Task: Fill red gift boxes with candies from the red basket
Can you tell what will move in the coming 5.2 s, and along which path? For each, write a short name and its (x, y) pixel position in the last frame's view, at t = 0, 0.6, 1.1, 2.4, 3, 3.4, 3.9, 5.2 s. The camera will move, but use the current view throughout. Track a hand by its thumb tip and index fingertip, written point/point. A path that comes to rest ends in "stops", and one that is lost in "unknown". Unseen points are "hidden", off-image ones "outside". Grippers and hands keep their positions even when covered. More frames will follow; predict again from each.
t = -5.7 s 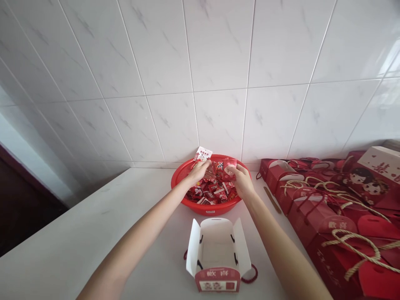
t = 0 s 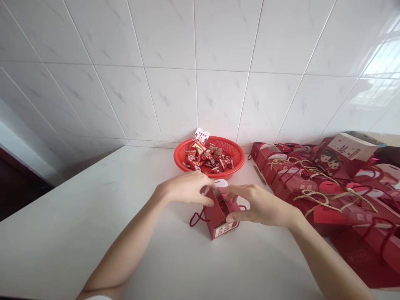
red gift box with cord handles and cartoon label: (222, 215) (223, 216) (224, 218) (222, 212) (222, 213) (231, 215) (233, 207) (240, 218)
right hand: (225, 219)/(220, 200) (226, 213)/(234, 205) (228, 197)/(232, 196) (239, 188)/(242, 190) (224, 207)/(223, 205) (239, 182)/(238, 181) (240, 177)/(241, 172) (244, 202)/(236, 190)

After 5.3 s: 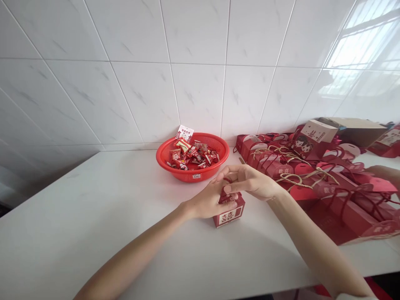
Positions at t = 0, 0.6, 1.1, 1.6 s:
red gift box with cord handles and cartoon label: (228, 208) (366, 174) outside outside
left hand: (238, 204)/(238, 197) (224, 176)/(217, 189) (228, 183)/(220, 192) (229, 185)/(221, 194)
right hand: (226, 191)/(220, 182) outside outside outside

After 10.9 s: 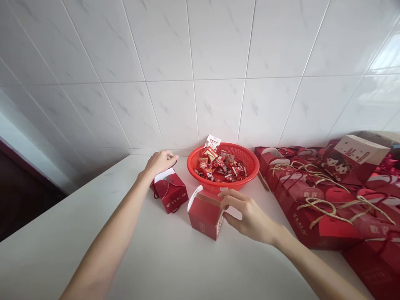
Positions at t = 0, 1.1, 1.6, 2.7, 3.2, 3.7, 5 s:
red gift box with cartoon label, no handles: (206, 214) (209, 220) (213, 230) (227, 224) (227, 216) stops
dark red gift box with gold lettering and cord handles: (170, 190) (164, 182) stops
right hand: (226, 213)/(223, 216) (224, 214)/(219, 214) (224, 224)/(220, 233) (247, 206)/(245, 199) (244, 196)/(244, 197) (237, 170)/(230, 165) (247, 150)/(245, 150)

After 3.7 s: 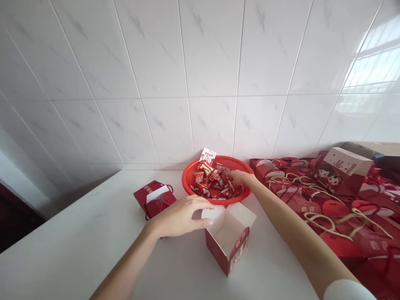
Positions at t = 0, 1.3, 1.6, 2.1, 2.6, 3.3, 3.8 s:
left hand: (212, 223)/(214, 210) (220, 172)/(221, 175) (227, 185)/(222, 187) (229, 166)/(227, 169) (223, 192)/(220, 189) (223, 197)/(224, 195) (235, 164)/(232, 166)
right hand: (234, 184)/(226, 179) (242, 165)/(241, 164) (242, 164)/(241, 165) (240, 166)/(236, 165) (244, 165)/(245, 164) (248, 162)/(247, 162) (248, 163)/(247, 163)

